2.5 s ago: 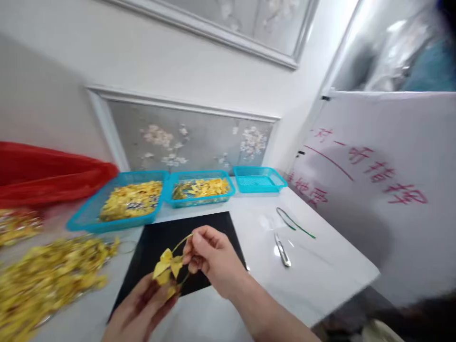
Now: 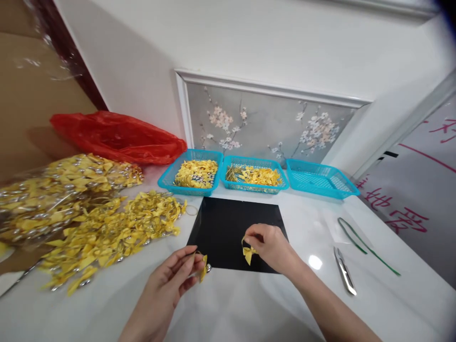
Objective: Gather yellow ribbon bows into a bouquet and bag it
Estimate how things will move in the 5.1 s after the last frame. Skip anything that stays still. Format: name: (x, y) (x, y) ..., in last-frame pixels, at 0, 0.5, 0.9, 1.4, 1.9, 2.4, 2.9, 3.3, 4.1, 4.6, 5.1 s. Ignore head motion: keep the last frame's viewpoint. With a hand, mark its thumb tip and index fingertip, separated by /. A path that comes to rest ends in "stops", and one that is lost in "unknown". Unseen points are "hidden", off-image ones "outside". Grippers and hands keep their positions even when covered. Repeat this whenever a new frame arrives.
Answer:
bunch of yellow ribbon bows: (203, 267) (196, 277) (197, 281) (197, 286) (190, 292) (142, 308) (145, 316) (138, 316) (127, 308) (106, 313) (110, 322)
yellow ribbon bow with bell: (249, 253) (204, 256) (209, 258) (208, 258) hidden hidden hidden hidden hidden hidden hidden
yellow ribbon bow with bell: hidden hidden hidden hidden hidden (181, 222) (183, 236) (168, 262) (140, 311) (145, 307) (144, 314)
left hand: (194, 258)/(195, 248) (195, 267)/(197, 254) (176, 278)/(181, 262) (200, 271)/(205, 286) (187, 277)/(190, 286) (144, 300)/(147, 289) (139, 299)/(152, 286) (142, 304)/(148, 291) (139, 304)/(147, 300) (139, 312)/(150, 289) (129, 324)/(142, 307)
right hand: (248, 237)/(246, 243) (210, 260)/(209, 266) (216, 253)/(213, 253) (219, 262)/(215, 266) (196, 277)/(184, 285) (193, 227)/(187, 224) (186, 224)/(189, 226) (154, 250)/(165, 245) (113, 294)/(128, 282) (157, 297)/(156, 294) (168, 313)/(142, 334)

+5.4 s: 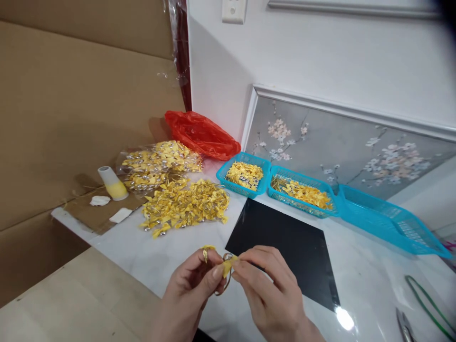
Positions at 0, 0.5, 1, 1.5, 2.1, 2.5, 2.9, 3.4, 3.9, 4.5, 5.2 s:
bunch of yellow ribbon bows: (207, 252) (197, 249) (197, 251) (212, 252) (205, 251) (208, 253) (207, 249) (225, 271) (205, 256) (229, 266) (219, 259)
yellow ribbon bow with bell: (229, 265) (230, 266) (234, 270) (237, 276) (237, 274) (238, 271) (237, 268) (243, 279) (240, 279) (239, 276) (247, 267)
left hand: (225, 266)/(224, 271) (218, 268)/(218, 267) (222, 275)/(222, 268) (228, 263)/(229, 254) (229, 275)/(233, 275) (231, 273)/(237, 272) (232, 276)/(235, 282) (240, 275)/(240, 283) (241, 273)/(239, 274) (245, 266)/(245, 278) (239, 257)/(242, 266)
right hand: (243, 268)/(232, 267) (253, 283)/(241, 291) (235, 281)/(242, 309) (251, 274)/(246, 260) (245, 268)/(235, 256) (243, 273)/(234, 269) (245, 273)/(235, 268) (246, 261)/(244, 275) (245, 264)/(241, 274) (247, 267)/(239, 276) (260, 248)/(247, 252)

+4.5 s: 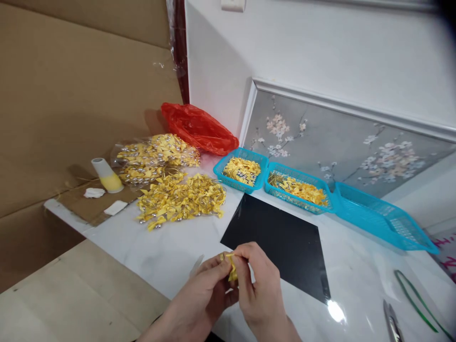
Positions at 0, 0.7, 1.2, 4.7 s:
bunch of yellow ribbon bows: (222, 258) (212, 251) (201, 245) (228, 246)
yellow ribbon bow with bell: (232, 268) (240, 260) (242, 253) hidden
left hand: (238, 259)/(237, 270) (232, 250)/(235, 259) (214, 241)/(224, 239) (249, 253)/(250, 255)
right hand: (239, 260)/(231, 268) (252, 241)/(241, 246) (239, 258)/(242, 241) outside

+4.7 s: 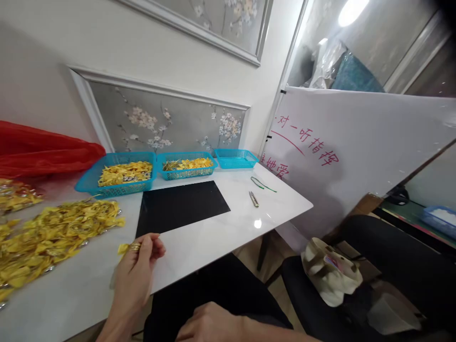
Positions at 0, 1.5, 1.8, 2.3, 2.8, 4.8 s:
bunch of yellow ribbon bows: (128, 248) (108, 270) (89, 274) (112, 265) (129, 256) hidden
left hand: (152, 236)/(158, 238) (131, 249)/(137, 249) (109, 256)/(112, 249) (100, 261)/(125, 238) (123, 251)/(139, 232) (99, 265)/(105, 251)
right hand: outside outside (143, 239)/(139, 251) (131, 264)/(125, 268) (142, 256)/(139, 263) (128, 239)/(130, 245)

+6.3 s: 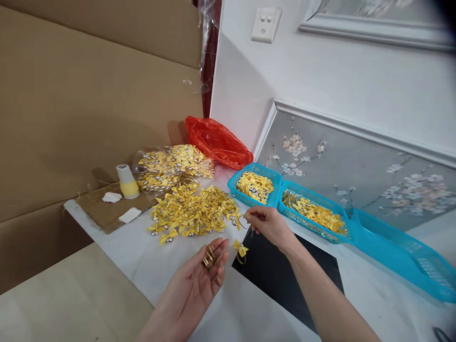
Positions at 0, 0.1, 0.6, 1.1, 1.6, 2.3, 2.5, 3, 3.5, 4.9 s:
bunch of yellow ribbon bows: (209, 256) (209, 256) (205, 262) (213, 268) (209, 259) (223, 276) (231, 279) (230, 275) (224, 283) (211, 273)
yellow ribbon bow with bell: (241, 250) (237, 253) (236, 253) (235, 252) (235, 252) (240, 273) (237, 275) (231, 261) (241, 267) hidden
yellow ribbon bow with bell: (236, 221) (239, 227) (237, 251) (225, 277) hidden hidden hidden hidden hidden hidden
left hand: (211, 249)/(219, 239) (211, 249)/(219, 239) (209, 259)/(217, 249) (209, 255)/(215, 259) (198, 254)/(204, 247) (224, 268)/(231, 269) (227, 273)/(235, 278) (220, 278)/(219, 275) (221, 283)/(226, 276) (213, 278)/(218, 269)
right hand: (245, 215)/(244, 219) (246, 218)/(246, 223) (248, 240)/(238, 245) (234, 266)/(218, 279) (240, 273)/(236, 277) (237, 266)/(232, 271) (232, 263)/(228, 265) (240, 260)/(238, 264) (251, 262)/(248, 269) (239, 225)/(235, 228)

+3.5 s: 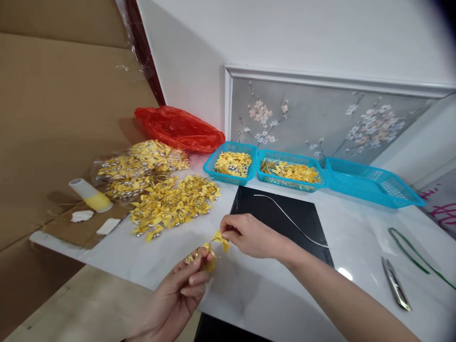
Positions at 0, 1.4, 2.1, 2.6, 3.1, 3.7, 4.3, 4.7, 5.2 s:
bunch of yellow ribbon bows: (205, 259) (195, 256) (199, 249) (195, 252) (192, 257) (197, 253) (194, 253) (194, 253) (202, 260)
yellow ribbon bow with bell: hidden (212, 217) (202, 238) hidden hidden hidden hidden hidden hidden
yellow ribbon bow with bell: hidden hidden hidden (203, 201) (211, 203) (220, 209) (217, 218) (211, 229) (214, 251)
left hand: (203, 260)/(205, 253) (197, 258)/(202, 250) (196, 249)/(200, 238) (190, 253)/(194, 246) (190, 256)/(195, 252) (192, 252)/(196, 247) (190, 250)/(195, 245) (191, 250)/(197, 243) (200, 254)/(208, 251)
right hand: (228, 234)/(225, 241) (217, 207)/(214, 211) (217, 243)/(209, 245) (214, 208)/(211, 206) (211, 193)/(214, 195) (219, 198)/(223, 200) (216, 212)/(214, 207) (212, 221)/(208, 220) (211, 241)/(202, 254)

